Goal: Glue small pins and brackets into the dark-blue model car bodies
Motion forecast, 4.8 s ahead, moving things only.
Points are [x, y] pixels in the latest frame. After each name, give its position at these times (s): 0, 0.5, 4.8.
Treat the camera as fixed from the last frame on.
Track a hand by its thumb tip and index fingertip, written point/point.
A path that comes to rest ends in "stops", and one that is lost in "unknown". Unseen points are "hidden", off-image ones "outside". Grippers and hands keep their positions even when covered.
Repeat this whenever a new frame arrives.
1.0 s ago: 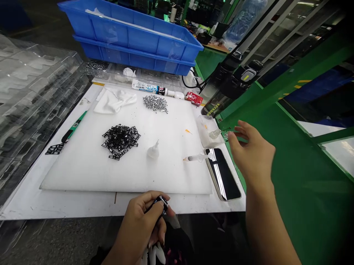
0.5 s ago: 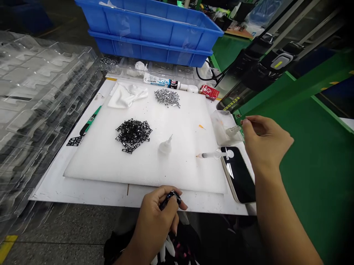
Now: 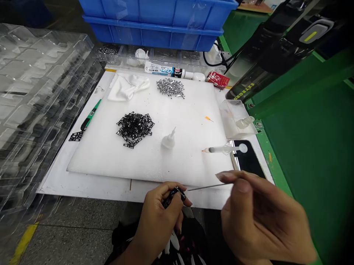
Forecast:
thin metal applicator needle: [209, 186] [197, 185] [338, 190]
right hand: [230, 184]/[240, 175] [213, 176]/[216, 168] outside

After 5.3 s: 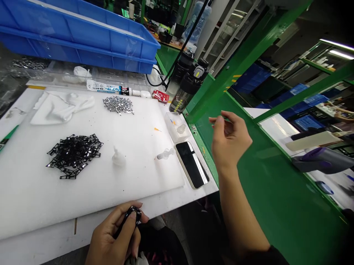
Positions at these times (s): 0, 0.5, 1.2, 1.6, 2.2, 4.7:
dark-blue model car body: hidden [130, 217] [137, 204] [140, 206] [142, 203] [140, 200]
thin metal applicator needle: [208, 122] [184, 123] stops
clear syringe with orange tip: [165, 155] [165, 155] [164, 158] [179, 163] [166, 178] [189, 178]
right hand: [220, 120]/[221, 114] [192, 119]/[193, 115] [165, 156]/[163, 152] [196, 154]/[173, 163] [178, 156]/[163, 175] [211, 151]/[183, 166]

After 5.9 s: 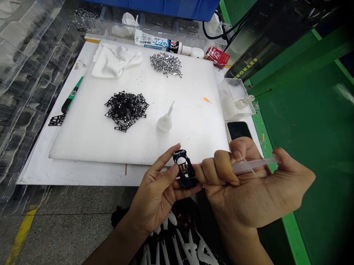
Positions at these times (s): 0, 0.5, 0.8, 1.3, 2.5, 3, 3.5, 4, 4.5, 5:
dark-blue model car body: [185, 169] [184, 169] [185, 169] [185, 169] [183, 168] [185, 181] [186, 180] [185, 172] [186, 168] [184, 166]
clear syringe with orange tip: [241, 168] [242, 168] [272, 167] [240, 140] stops
small black plastic bracket: hidden hidden hidden hidden hidden hidden hidden [193, 164] [187, 171] [185, 170]
left hand: [178, 164]/[177, 145] [178, 164]/[178, 144] [178, 163]/[178, 144] [179, 165]/[179, 144] [181, 164]/[183, 146] [188, 167]/[196, 163] [183, 168]/[192, 162] [180, 165]/[183, 146] [182, 165]/[183, 148] [182, 164]/[180, 146]
right hand: [286, 144]/[242, 162] [282, 140]/[240, 161] outside/[271, 148] [265, 150]/[241, 171] [189, 162]/[189, 164] [124, 124]/[119, 127] [126, 134]/[118, 135] [208, 177]/[204, 170] [200, 192]/[191, 178] [198, 187]/[187, 170]

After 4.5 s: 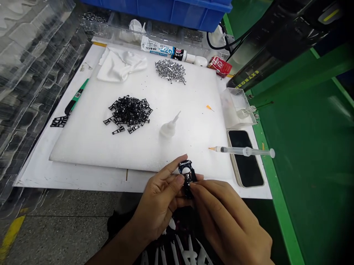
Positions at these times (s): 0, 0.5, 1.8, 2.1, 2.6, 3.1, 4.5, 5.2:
dark-blue model car body: [188, 177] [186, 174] [204, 209] [212, 214] [203, 212] [202, 209] [184, 179] [185, 184]
small black plastic bracket: [189, 180] [187, 178] [201, 206] [211, 211] [203, 208] [201, 206] hidden hidden
left hand: [185, 174]/[185, 155] [184, 172]/[182, 153] [188, 210]/[203, 193] [194, 220]/[212, 210] [191, 217]/[190, 195] [186, 209]/[193, 189] [186, 193]/[186, 163] [188, 187]/[189, 164]
right hand: [201, 202]/[193, 187] [199, 197]/[189, 179] [221, 206]/[209, 199] [218, 214]/[221, 207] [216, 215]/[217, 209] [203, 213]/[214, 208] [186, 180]/[185, 175] [191, 183]/[189, 183]

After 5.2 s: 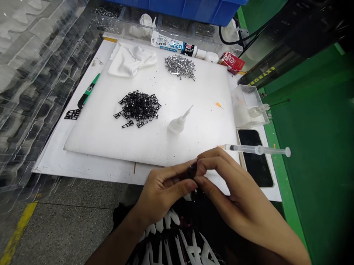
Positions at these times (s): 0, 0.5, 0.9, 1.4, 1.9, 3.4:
dark-blue model car body: [194, 179] [191, 181] [192, 182] [190, 183] [186, 172] [180, 167]
small black plastic bracket: hidden [191, 184] [192, 184] [190, 185] [187, 176] hidden
left hand: [197, 182]/[198, 159] [186, 172]/[197, 160] [185, 172]/[197, 160] [183, 170]/[198, 162] [182, 165]/[185, 144] [190, 176]/[200, 174]
right hand: [200, 178]/[198, 178] [222, 172]/[231, 173] [219, 170]/[228, 171] [221, 168]/[220, 169] [219, 171]/[210, 167] [208, 187]/[201, 182]

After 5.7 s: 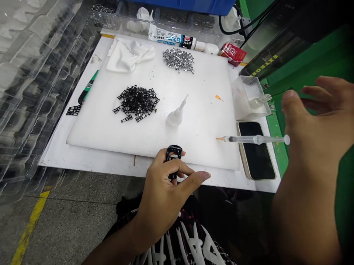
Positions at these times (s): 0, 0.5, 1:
dark-blue model car body: [173, 160] [172, 160] [179, 165]
thin metal applicator needle: [278, 94] [247, 110] [193, 137]
left hand: [210, 172]/[200, 183] [206, 170]/[196, 182] [173, 149]/[180, 140]

